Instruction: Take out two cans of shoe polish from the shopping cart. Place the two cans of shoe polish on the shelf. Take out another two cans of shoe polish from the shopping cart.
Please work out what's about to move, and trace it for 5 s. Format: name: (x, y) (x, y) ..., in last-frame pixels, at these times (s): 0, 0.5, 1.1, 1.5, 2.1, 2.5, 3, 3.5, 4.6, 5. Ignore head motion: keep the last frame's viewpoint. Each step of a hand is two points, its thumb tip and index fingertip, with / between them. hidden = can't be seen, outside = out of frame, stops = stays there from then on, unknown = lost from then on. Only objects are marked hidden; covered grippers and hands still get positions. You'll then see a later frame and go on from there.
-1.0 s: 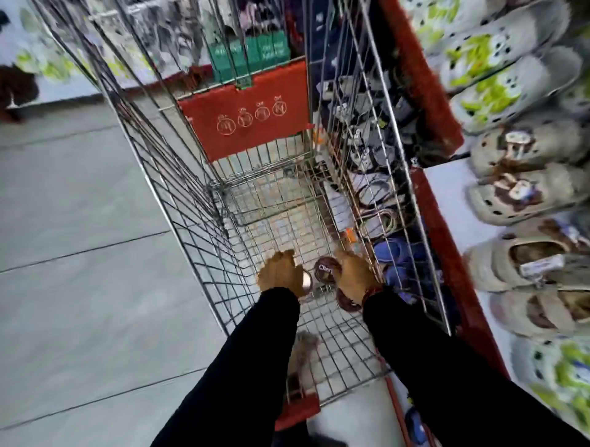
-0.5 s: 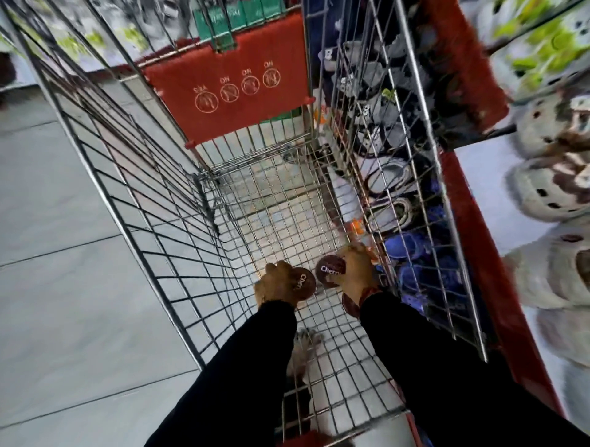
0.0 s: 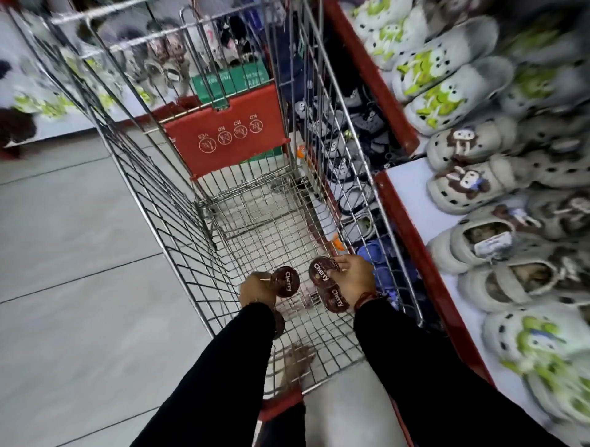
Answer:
round maroon Cherry shoe polish can: (285, 281) (317, 274) hidden hidden hidden hidden hidden hidden hidden hidden
round maroon Cherry shoe polish can: (324, 272) (369, 261) hidden hidden hidden hidden hidden hidden hidden hidden
left hand: (284, 282)/(271, 280) (313, 292)/(294, 277) unknown
right hand: (331, 275)/(335, 264) (411, 304)/(421, 281) unknown

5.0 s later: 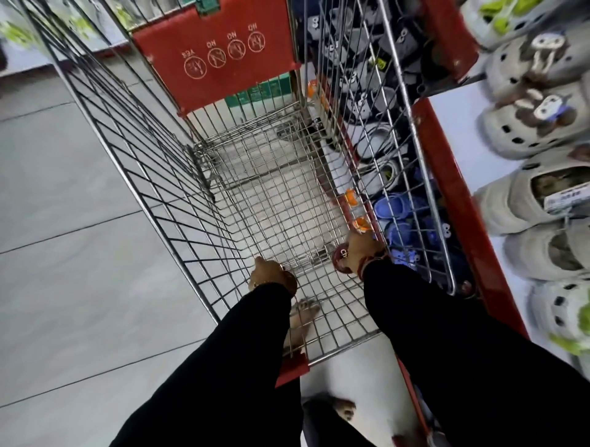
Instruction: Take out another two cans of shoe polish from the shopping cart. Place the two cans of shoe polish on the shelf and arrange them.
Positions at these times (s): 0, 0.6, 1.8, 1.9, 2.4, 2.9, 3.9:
round maroon Cherry shoe polish can: (286, 283) (296, 212) hidden hidden hidden hidden hidden
round maroon Cherry shoe polish can: (344, 257) (363, 206) hidden hidden hidden hidden hidden
left hand: (285, 277)/(272, 273) (286, 223)/(280, 225) unknown
right hand: (341, 256)/(353, 240) (378, 221)/(386, 204) unknown

